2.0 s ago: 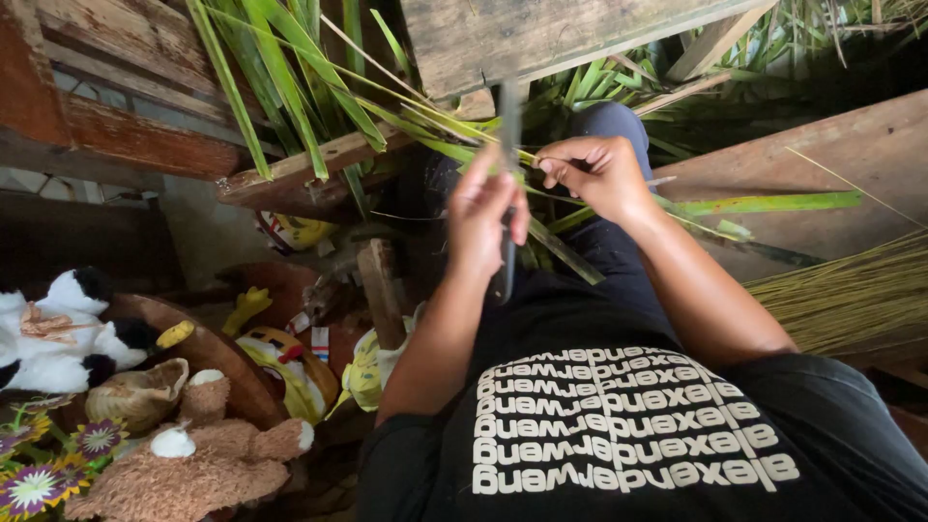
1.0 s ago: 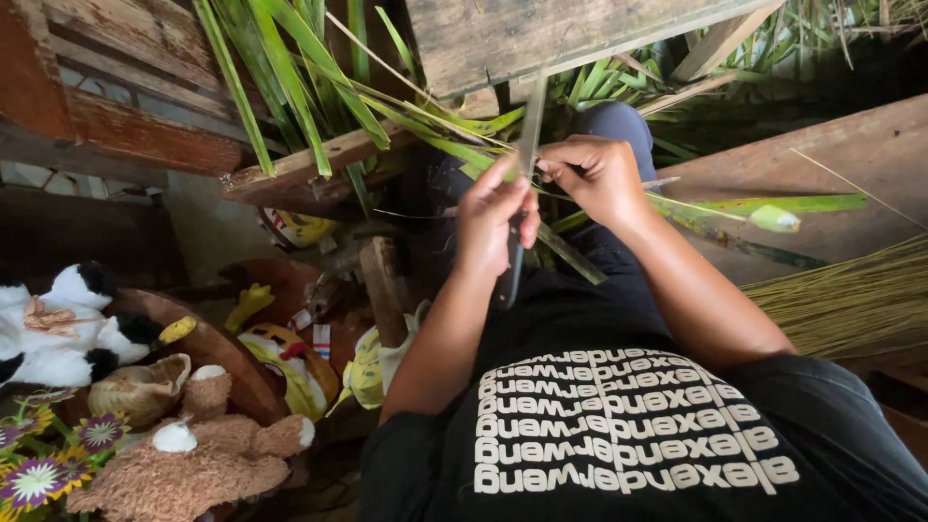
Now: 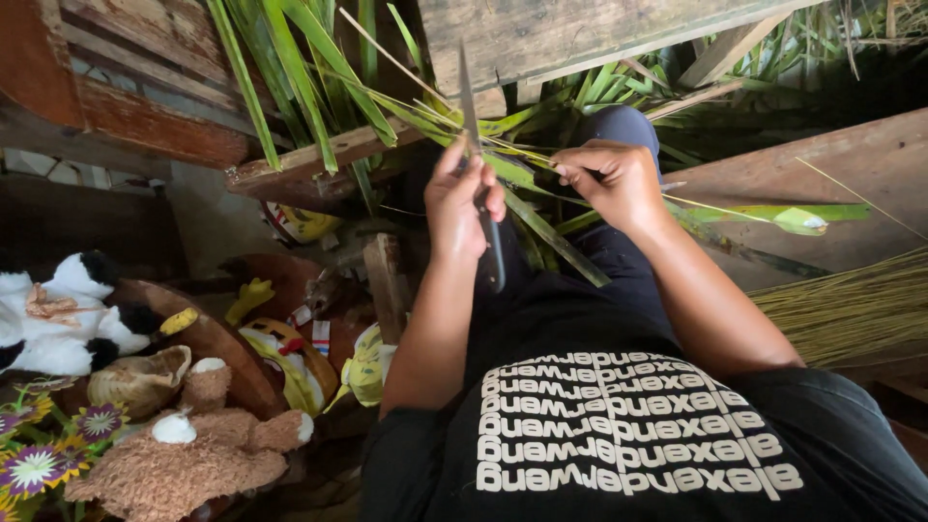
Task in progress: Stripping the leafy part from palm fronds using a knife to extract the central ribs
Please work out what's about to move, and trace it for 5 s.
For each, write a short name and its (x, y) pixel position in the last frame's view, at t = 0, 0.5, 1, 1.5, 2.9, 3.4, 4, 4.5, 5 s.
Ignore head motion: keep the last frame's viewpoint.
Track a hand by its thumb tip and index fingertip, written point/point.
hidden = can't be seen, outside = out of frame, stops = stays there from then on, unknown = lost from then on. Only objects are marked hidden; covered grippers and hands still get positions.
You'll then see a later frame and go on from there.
black-handled knife: (477, 167) (466, 169) (435, 163) (496, 164) (558, 183) (548, 180) (553, 180) (518, 183) (519, 177)
thin palm leaf rib: (557, 161) (565, 158) (569, 151) (560, 152) (426, 114) (426, 114) (443, 111) (488, 140) (409, 105)
left hand: (475, 159)/(465, 131) (464, 156)/(454, 129) (430, 152)/(399, 127) (495, 165)/(492, 136) (558, 189)/(547, 142) (549, 186)/(544, 147) (554, 187)/(549, 144) (516, 177)/(514, 145) (518, 184)/(509, 146)
right hand: (563, 170)/(555, 168) (572, 162)/(564, 159) (578, 157)/(573, 154) (568, 157)/(562, 152) (563, 168)/(565, 168) (562, 166)/(563, 168) (562, 169)/(562, 169) (565, 173)/(562, 178) (562, 181)/(555, 181)

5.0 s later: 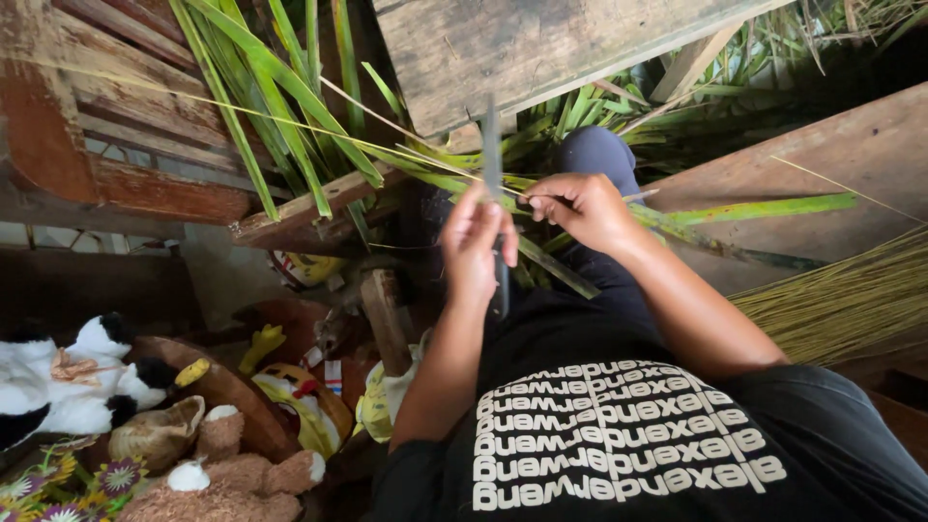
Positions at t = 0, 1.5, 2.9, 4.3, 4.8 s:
black-handled knife: (494, 203) (471, 196) (502, 212) (520, 216) (471, 202)
thin palm leaf rib: (384, 149) (378, 136) (417, 128) (426, 130) (398, 139)
left hand: (494, 210)/(482, 176) (470, 204)/(457, 167) (501, 212)/(490, 170) (523, 220)/(511, 176) (467, 198)/(455, 166)

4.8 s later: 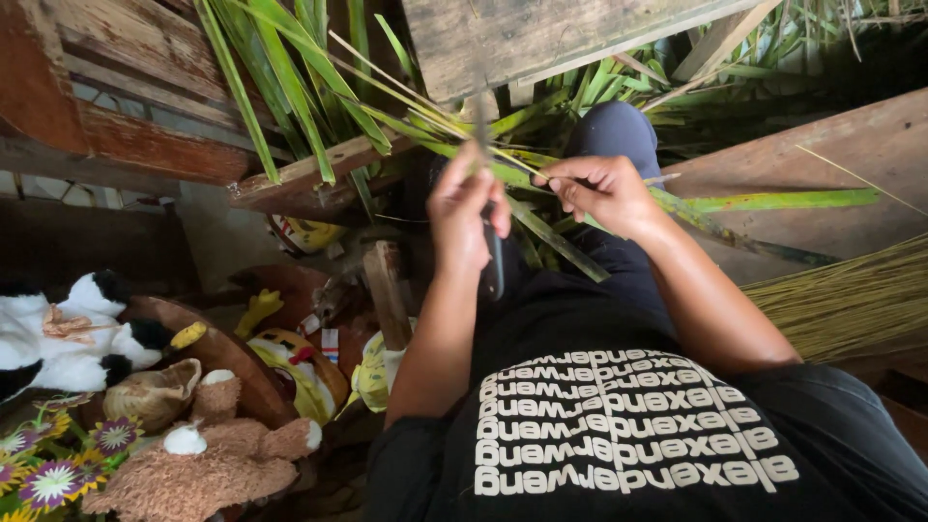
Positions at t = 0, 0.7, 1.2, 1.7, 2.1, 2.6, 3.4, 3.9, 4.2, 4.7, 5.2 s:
black-handled knife: (486, 177) (485, 171) (537, 190) (481, 182) (469, 172) (531, 180) (501, 166) (508, 179) (530, 181) (491, 170) (480, 169)
thin palm leaf rib: (413, 104) (389, 110) (378, 113) (375, 115) (376, 115) (615, 24) (679, 152) (663, 239) (670, 241) (697, 252) (711, 256)
left hand: (482, 172)/(471, 138) (487, 178)/(469, 137) (536, 200)/(526, 150) (481, 179)/(469, 142) (471, 174)/(453, 146) (533, 196)/(504, 145) (503, 169)/(504, 162) (508, 179)/(505, 149) (525, 193)/(509, 147) (489, 169)/(449, 120) (479, 169)/(466, 133)
right hand: (556, 188)/(541, 182) (547, 206)/(537, 188) (549, 186)/(548, 181) (556, 186)/(551, 184) (557, 183)/(549, 186) (577, 141)/(580, 126) (572, 159)/(574, 187) (547, 173)/(540, 174) (542, 172)/(535, 174) (545, 183)/(539, 188) (549, 188)/(543, 191)

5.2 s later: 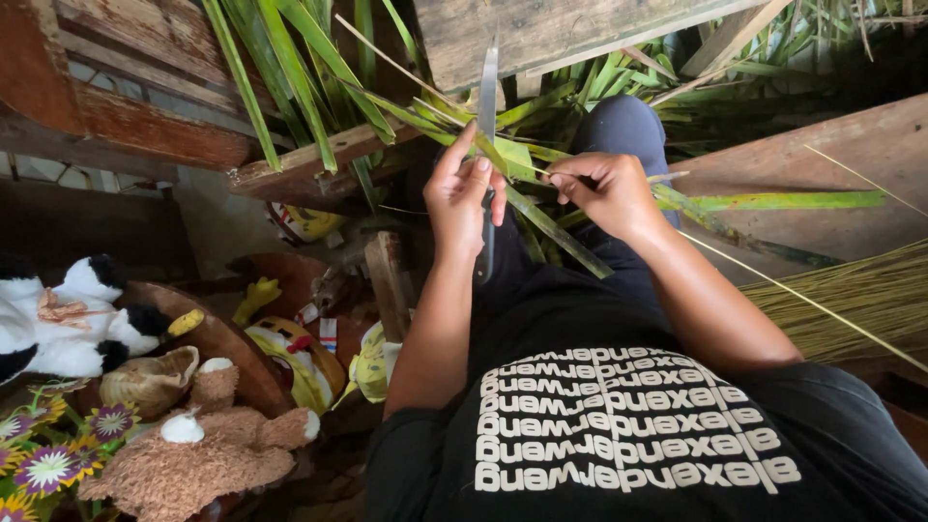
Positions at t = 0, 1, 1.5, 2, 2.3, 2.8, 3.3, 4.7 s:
black-handled knife: (486, 160) (542, 169) (512, 157) (496, 161) (508, 157) (545, 175) (534, 170) (509, 157)
thin palm leaf rib: (718, 254) (697, 247) (689, 251) (692, 225) (708, 225) (718, 243) (713, 245) (715, 254)
left hand: (485, 160)/(472, 123) (537, 177)/(498, 122) (510, 159)/(467, 111) (494, 155)/(495, 118) (504, 162)/(500, 124) (546, 179)/(526, 127) (535, 174)/(526, 130) (511, 154)/(500, 120)
right hand: (556, 181)/(550, 184) (568, 161)/(559, 159) (561, 169)/(553, 168) (576, 171)/(567, 168) (583, 172)/(573, 170) (585, 152)/(573, 154) (572, 168)/(562, 174) (557, 170)/(547, 172)

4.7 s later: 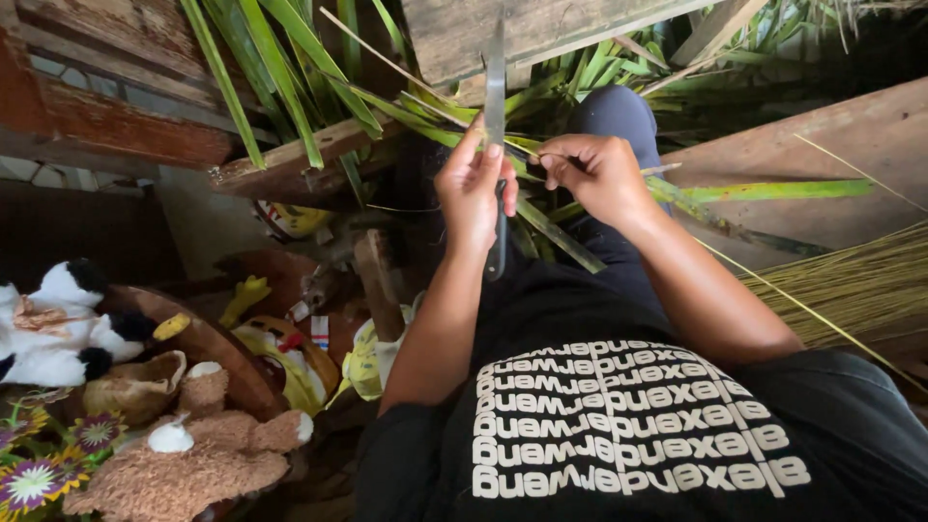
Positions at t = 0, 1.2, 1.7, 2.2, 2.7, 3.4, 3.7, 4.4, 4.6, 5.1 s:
black-handled knife: (494, 149) (506, 165) (537, 168) (551, 173) (510, 162) (486, 154) (487, 155) (460, 155) (495, 158) (502, 160)
thin palm leaf rib: (703, 244) (706, 229) (683, 221) (686, 222) (688, 222) (686, 216) (687, 223) (713, 233) (723, 245) (721, 241)
left hand: (496, 147)/(484, 112) (509, 164)/(494, 123) (537, 175)/(526, 130) (554, 185)/(544, 135) (507, 165)/(501, 133) (487, 159)/(474, 131) (488, 156)/(461, 117) (456, 150)/(437, 118) (494, 160)/(472, 119) (503, 167)/(485, 121)
right hand: (543, 162)/(534, 164) (560, 167)/(551, 166) (562, 163)/(556, 163) (556, 161)/(557, 173) (564, 161)/(559, 166) (558, 164)/(553, 168) (557, 162)/(551, 166) (569, 165)/(560, 169) (570, 157)/(560, 160) (570, 163)/(560, 169)

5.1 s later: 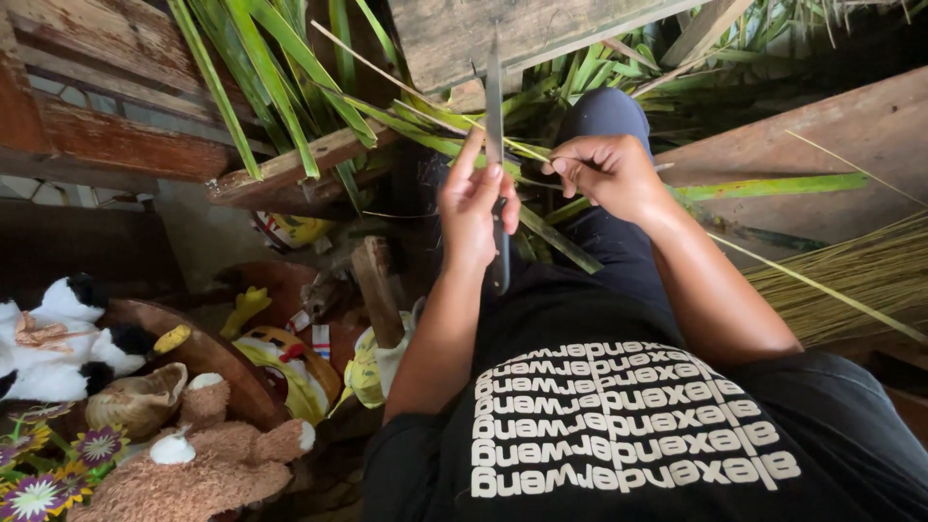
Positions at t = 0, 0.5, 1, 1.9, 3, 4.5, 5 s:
black-handled knife: (494, 162) (451, 162) (531, 181) (664, 226) (600, 180) (487, 166) (508, 167)
thin palm leaf rib: (713, 236) (712, 209) (757, 198) (822, 208) hidden hidden hidden
long green palm leaflet: (307, 61) (307, 61) (307, 61) (307, 61) (307, 61) (470, 36) (443, 39)
left hand: (496, 170)/(477, 124) (452, 157)/(428, 123) (547, 192)/(524, 142) (676, 246)/(678, 214) (613, 198)/(616, 163) (503, 179)/(485, 151) (512, 175)/(513, 158)
right hand: (562, 163)/(552, 170) (571, 163)/(564, 166) (647, 191)/(629, 186) (725, 228)/(713, 227) (664, 224)/(663, 200) (510, 103)/(518, 89) (550, 128)/(539, 137)

